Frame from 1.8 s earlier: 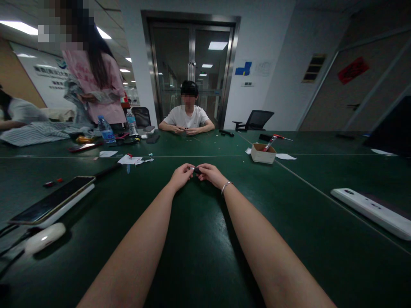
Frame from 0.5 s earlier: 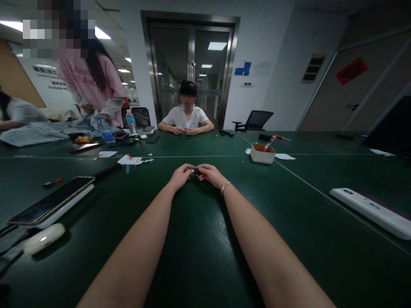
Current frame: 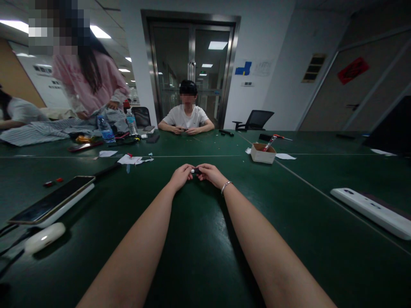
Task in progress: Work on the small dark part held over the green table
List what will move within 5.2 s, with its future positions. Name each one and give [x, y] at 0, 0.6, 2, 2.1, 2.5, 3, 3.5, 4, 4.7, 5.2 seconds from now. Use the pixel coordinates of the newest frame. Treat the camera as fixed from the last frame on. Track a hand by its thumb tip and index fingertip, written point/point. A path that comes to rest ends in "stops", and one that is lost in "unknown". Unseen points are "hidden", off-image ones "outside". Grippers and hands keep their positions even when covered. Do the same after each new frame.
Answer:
left hand: [191, 169]/[195, 169] [192, 169]/[195, 169] [191, 170]/[192, 169] [191, 170]/[191, 170] [187, 165]/[188, 171] [190, 167]/[190, 174] [189, 163]/[190, 176] [191, 163]/[190, 175] [193, 169]/[194, 167] [191, 167]/[191, 172]

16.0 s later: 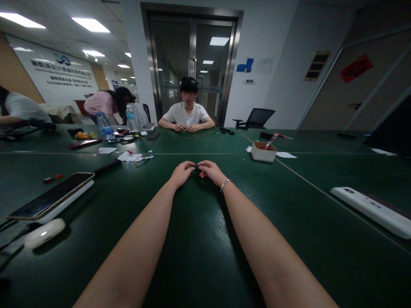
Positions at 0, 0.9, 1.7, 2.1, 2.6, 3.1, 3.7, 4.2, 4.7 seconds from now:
left hand: [192, 168]/[194, 166] [190, 166]/[192, 164] [191, 167]/[192, 166] [192, 168]/[193, 166] [190, 166]/[190, 167] [189, 163]/[189, 168] [189, 162]/[189, 169] [188, 160]/[189, 169] [190, 164]/[190, 169]

